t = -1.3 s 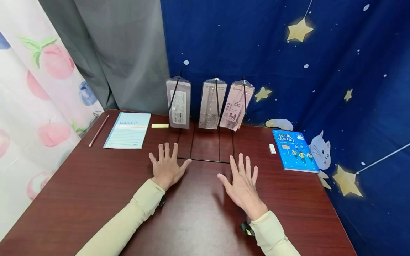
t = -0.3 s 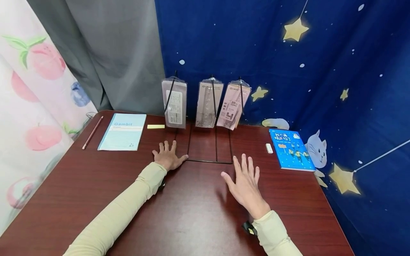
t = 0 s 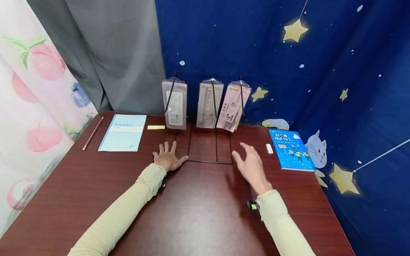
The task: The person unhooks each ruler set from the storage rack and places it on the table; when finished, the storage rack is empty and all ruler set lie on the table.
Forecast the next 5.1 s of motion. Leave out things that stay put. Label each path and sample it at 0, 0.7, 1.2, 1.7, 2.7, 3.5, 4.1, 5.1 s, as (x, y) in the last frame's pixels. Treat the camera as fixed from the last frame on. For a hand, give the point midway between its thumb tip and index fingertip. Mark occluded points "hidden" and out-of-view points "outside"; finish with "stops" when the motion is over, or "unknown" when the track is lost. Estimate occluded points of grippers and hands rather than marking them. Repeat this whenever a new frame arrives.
pink ruler set with printed front: (233, 107) (233, 107) (232, 107) (231, 108) (233, 118) (233, 124) (233, 131) (233, 142)
right hand: (233, 147) (239, 116) (237, 112) (235, 112) (240, 117) (240, 123) (240, 128) (242, 139)

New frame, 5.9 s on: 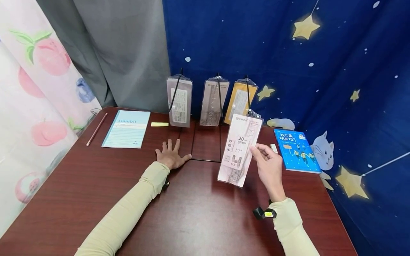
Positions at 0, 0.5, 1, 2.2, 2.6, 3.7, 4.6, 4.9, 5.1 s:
pink ruler set with printed front: (240, 150) (246, 155) (273, 172) (282, 193) (282, 194) (270, 198) stops
yellow ruler set: (240, 102) (240, 102) (240, 102) (240, 102) (240, 102) (240, 102) (240, 102) (230, 99) (230, 100)
right hand: (249, 146) (255, 152) (280, 163) (286, 185) (286, 186) (268, 147) (245, 113) (242, 108) (243, 107)

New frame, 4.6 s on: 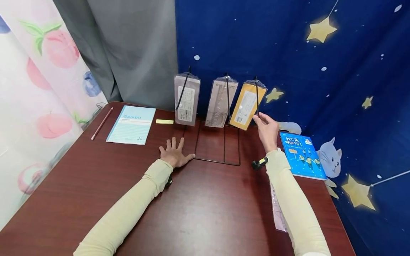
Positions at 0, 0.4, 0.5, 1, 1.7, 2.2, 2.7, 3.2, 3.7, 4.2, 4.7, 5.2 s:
yellow ruler set: (247, 106) (247, 106) (247, 107) (247, 112) (247, 118) (247, 122) (245, 125) (245, 129) (246, 133) (246, 137) (246, 142) (246, 148)
right hand: (252, 114) (249, 109) (250, 108) (253, 111) (254, 116) (254, 119) (253, 122) (252, 127) (253, 131) (253, 135) (252, 139) (252, 146)

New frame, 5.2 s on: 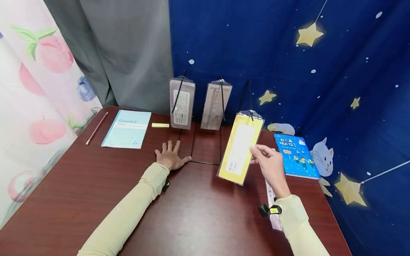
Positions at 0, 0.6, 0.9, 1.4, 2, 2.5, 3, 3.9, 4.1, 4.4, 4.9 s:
yellow ruler set: (241, 149) (241, 154) (242, 156) (247, 168) (255, 186) (254, 194) stops
right hand: (247, 147) (248, 153) (249, 156) (255, 166) (262, 182) (260, 187) (260, 189) (262, 184) (258, 171) (249, 149) (231, 129)

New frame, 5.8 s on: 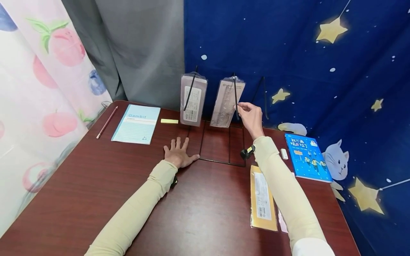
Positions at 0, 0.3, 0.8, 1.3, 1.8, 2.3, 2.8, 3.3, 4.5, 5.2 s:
clear beige ruler set: (227, 103) (226, 104) (228, 110) (227, 115) (228, 119) (228, 122) (228, 126) (226, 131) (226, 142) (226, 148)
right hand: (233, 105) (231, 103) (233, 104) (233, 108) (233, 112) (234, 116) (234, 119) (234, 122) (234, 133) (233, 140)

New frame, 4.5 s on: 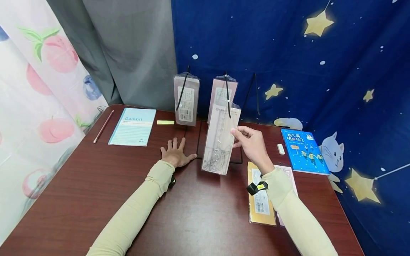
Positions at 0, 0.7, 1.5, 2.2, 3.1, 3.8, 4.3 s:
clear beige ruler set: (220, 139) (221, 145) (222, 151) (223, 156) (232, 174) (235, 190) (234, 194)
right hand: (228, 131) (227, 137) (229, 142) (230, 147) (239, 163) (240, 177) (238, 181)

